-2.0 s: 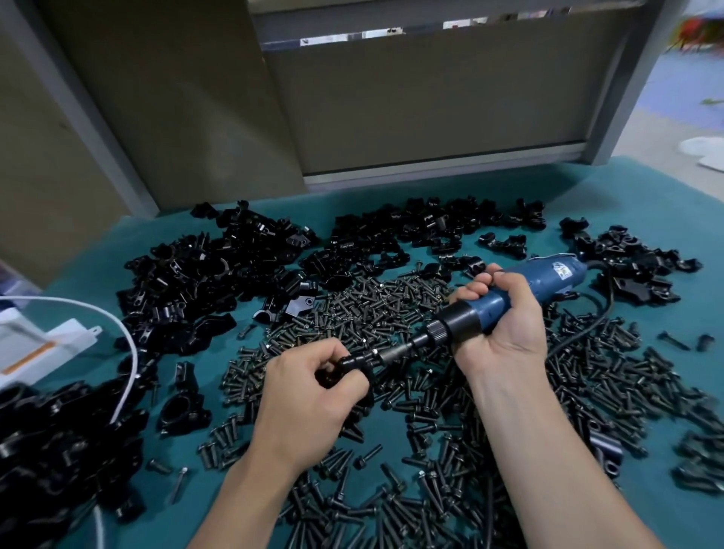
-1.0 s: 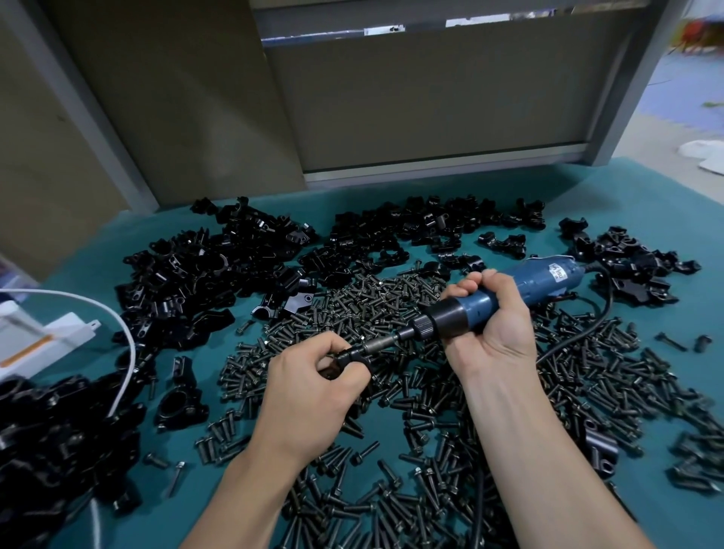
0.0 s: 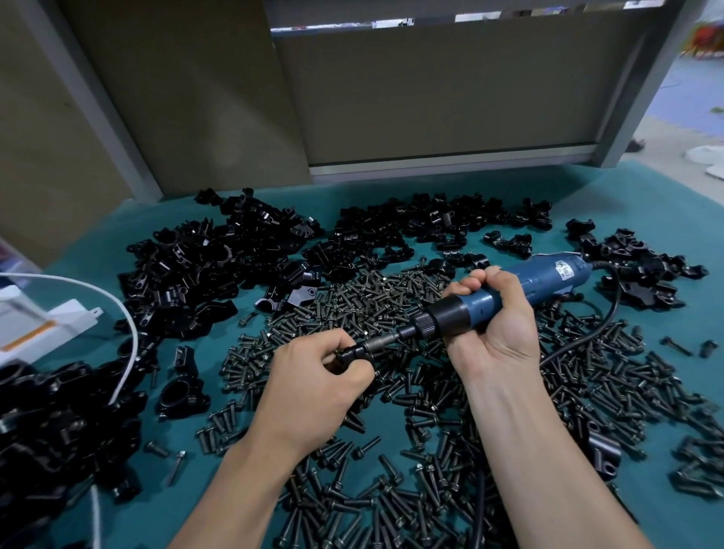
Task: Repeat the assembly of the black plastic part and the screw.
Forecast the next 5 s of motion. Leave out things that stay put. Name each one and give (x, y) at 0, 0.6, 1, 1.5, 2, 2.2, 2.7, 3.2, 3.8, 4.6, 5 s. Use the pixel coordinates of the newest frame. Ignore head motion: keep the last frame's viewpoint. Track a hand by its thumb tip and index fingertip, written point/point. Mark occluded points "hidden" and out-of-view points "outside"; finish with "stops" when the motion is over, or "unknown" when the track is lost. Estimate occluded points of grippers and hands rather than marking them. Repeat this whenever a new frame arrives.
blue electric screwdriver: (482, 304) (480, 306) (481, 305) (470, 301) (418, 312) (413, 343) stops
black clamp with screws: (339, 360) (339, 359) (347, 354) (255, 321) (264, 299) (278, 297) (118, 416) outside hidden hidden hidden
left hand: (360, 370)/(350, 378) (361, 366)/(347, 382) (362, 358)/(337, 385) (240, 308)/(255, 320) (253, 293)/(271, 282) (273, 290)/(278, 265) (127, 376)/(103, 335) outside (9, 387)/outside (286, 274)/(265, 254) (322, 255)/(291, 197)
right hand: (471, 268)/(482, 270) (471, 268)/(481, 269) (472, 268)/(484, 266) (461, 272)/(470, 266) (398, 297)/(445, 278) (325, 296)/(328, 290) (143, 392)/(70, 459) outside (95, 310)/(79, 296) (279, 258)/(269, 255) (301, 223)/(289, 225)

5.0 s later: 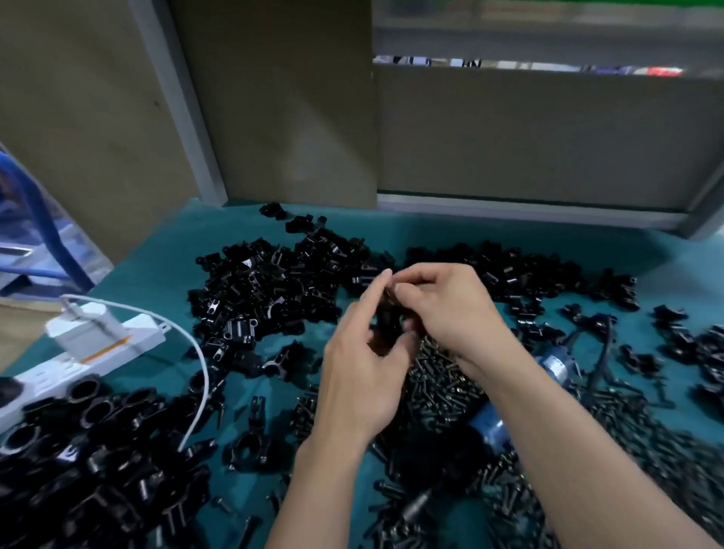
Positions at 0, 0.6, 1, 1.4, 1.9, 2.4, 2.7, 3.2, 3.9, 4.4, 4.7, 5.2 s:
black plastic clamp body: (389, 317) (408, 385) (399, 375) (400, 374) (429, 374) (412, 371) (418, 375) (404, 359) (425, 372) (443, 393) (439, 381) (422, 372)
black plastic clamp cap: hidden hidden hidden hidden (452, 366) (427, 363) (432, 359) (455, 347) (441, 360) (455, 385) (448, 363) (435, 358)
left hand: (417, 333)/(399, 271) (421, 375)/(435, 368) (416, 365)/(430, 355) (415, 365)/(415, 357) (456, 385)/(459, 377) (431, 410)/(442, 368) (441, 401)/(446, 376) (411, 363)/(410, 335) (439, 379)/(456, 366) (457, 411)/(465, 396) (449, 362)/(453, 347) (431, 362)/(438, 342)
right hand: (396, 290)/(387, 294) (485, 289)/(518, 256) (486, 311)/(475, 276) (492, 319)/(467, 282) (472, 363)/(446, 360) (439, 373)/(427, 351) (445, 367)/(435, 352) (462, 351)/(452, 333) (449, 369)/(436, 347) (463, 394)/(441, 373) (450, 378)/(445, 351) (426, 377)/(433, 362)

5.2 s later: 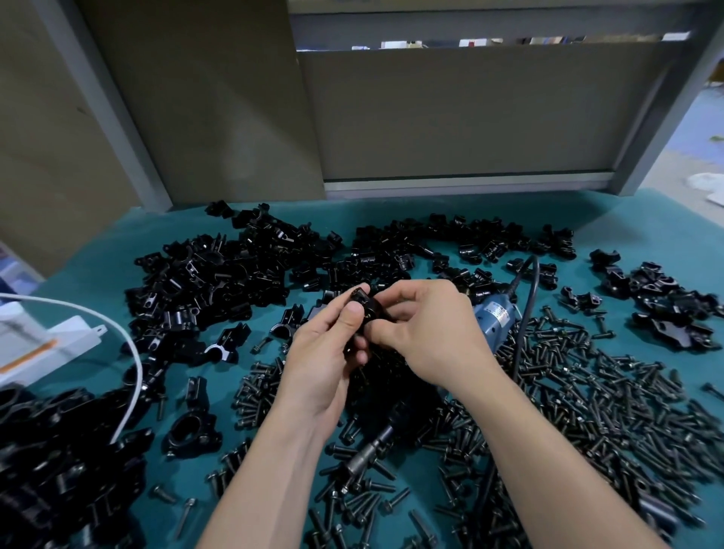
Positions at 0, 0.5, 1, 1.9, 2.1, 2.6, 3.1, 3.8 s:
black plastic clamp body: (358, 319) (357, 322) (305, 311) (302, 312) (301, 313) (299, 311) (306, 311) (361, 329)
black plastic clamp cap: (370, 306) (367, 310) (318, 299) (316, 300) (315, 301) (312, 299) (320, 301) (372, 321)
left hand: (362, 307)/(371, 290) (356, 301)/(371, 284) (292, 285)/(318, 280) (286, 285)/(311, 281) (286, 286)/(311, 282) (285, 286)/(309, 281) (293, 285)/(318, 283) (362, 306)/(385, 301)
right hand: (364, 326)/(369, 310) (354, 332)/(365, 319) (357, 388)/(347, 394) (329, 445)/(327, 440) (339, 398)/(338, 388) (330, 456)/(333, 426) (362, 353)/(357, 361) (381, 303)/(381, 303)

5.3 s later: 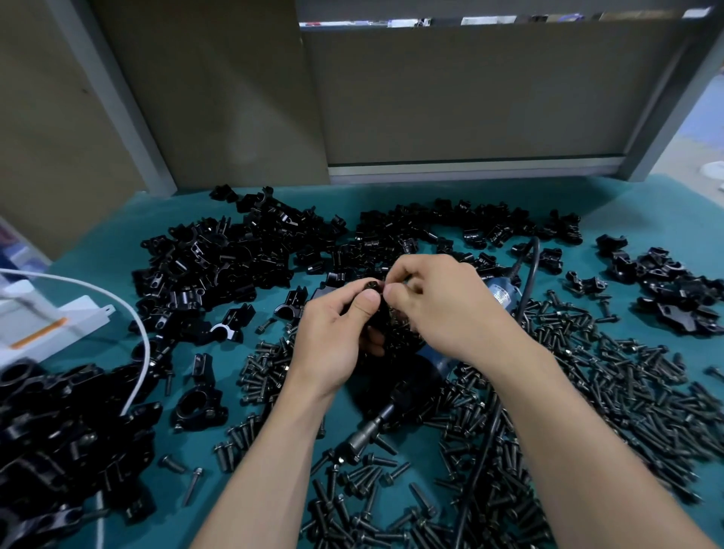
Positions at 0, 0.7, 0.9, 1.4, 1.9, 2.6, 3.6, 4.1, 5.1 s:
black plastic clamp body: (371, 308) (379, 304) (372, 303) (372, 300) (371, 299) (368, 304) (367, 303) (360, 305) (361, 297)
left hand: (372, 290)/(393, 280) (386, 297)/(394, 266) (387, 306)/(390, 268) (389, 303)/(386, 263) (392, 303)/(385, 261) (383, 303)/(390, 279) (378, 294)/(394, 270) (380, 309)/(380, 275) (386, 296)/(384, 269)
right hand: (385, 285)/(389, 300) (398, 264)/(416, 310) (400, 264)/(411, 311) (399, 267)/(414, 309) (396, 264)/(405, 311) (381, 285)/(392, 300) (384, 273)/(406, 315) (383, 286)/(389, 311) (383, 287)/(391, 300)

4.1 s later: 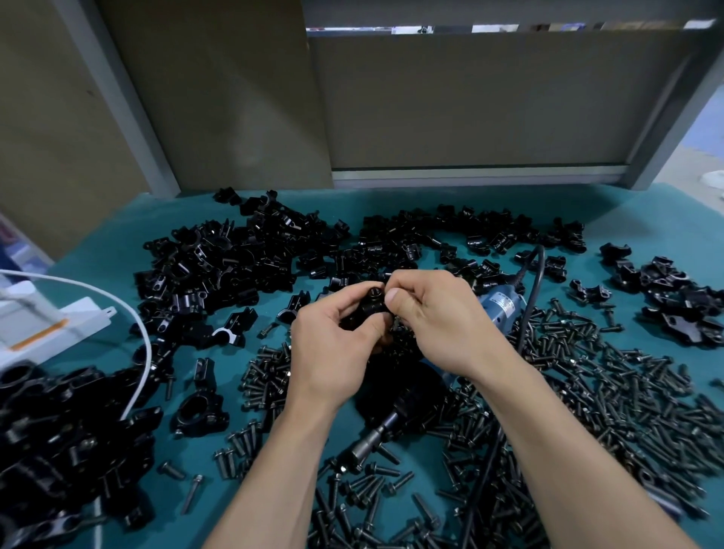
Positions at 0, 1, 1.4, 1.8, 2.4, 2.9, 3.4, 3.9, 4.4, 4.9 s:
left hand: (384, 316)/(385, 282) (391, 303)/(389, 276) (384, 307)/(393, 302) (382, 302)/(374, 273) (387, 308)/(379, 277) (381, 306)/(376, 282) (378, 299)/(368, 268) (379, 289)/(379, 269) (389, 303)/(393, 286) (388, 302)/(397, 286)
right hand: (388, 292)/(394, 318) (388, 294)/(396, 308) (387, 301)/(394, 303) (391, 301)/(395, 307) (392, 284)/(424, 323) (383, 280)/(402, 320) (383, 292)/(391, 305) (386, 284)/(389, 301) (390, 289)/(392, 306) (388, 292)/(392, 307)

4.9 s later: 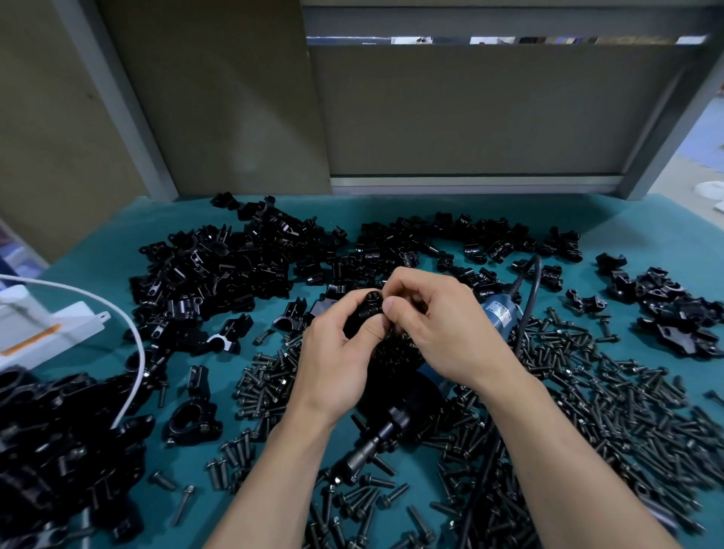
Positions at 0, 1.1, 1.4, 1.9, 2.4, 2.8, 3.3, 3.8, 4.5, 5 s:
blue electric screwdriver: (433, 376) (433, 376) (433, 376) (447, 359) (497, 350) (526, 278) (531, 271) (529, 269) (529, 263) (523, 259)
black plastic clamp body: (361, 315) (367, 319) (366, 319) (352, 313) (351, 319) (371, 335) (370, 337) (369, 337) (362, 333) (363, 335)
black plastic clamp cap: (371, 304) (377, 308) (375, 309) (360, 305) (360, 311) (381, 329) (379, 331) (379, 330) (371, 326) (372, 326)
dark metal screw: (373, 298) (378, 300) (378, 301) (360, 299) (361, 304) (382, 321) (381, 325) (380, 324) (372, 320) (373, 320)
left hand: (385, 310)/(394, 294) (386, 316)/(399, 296) (385, 316)/(399, 297) (375, 305)/(378, 307) (371, 313)/(374, 303) (391, 334)/(399, 321) (390, 337)/(386, 317) (390, 337)/(390, 314) (386, 329)/(368, 306) (386, 331)/(378, 319)
right hand: (385, 301)/(389, 315) (388, 286)/(411, 331) (389, 287)/(412, 331) (425, 328)/(490, 340) (468, 334)/(471, 317) (496, 256)/(517, 257) (488, 257)/(519, 240) (495, 250)/(523, 241) (491, 249)/(521, 233) (484, 245)/(515, 233)

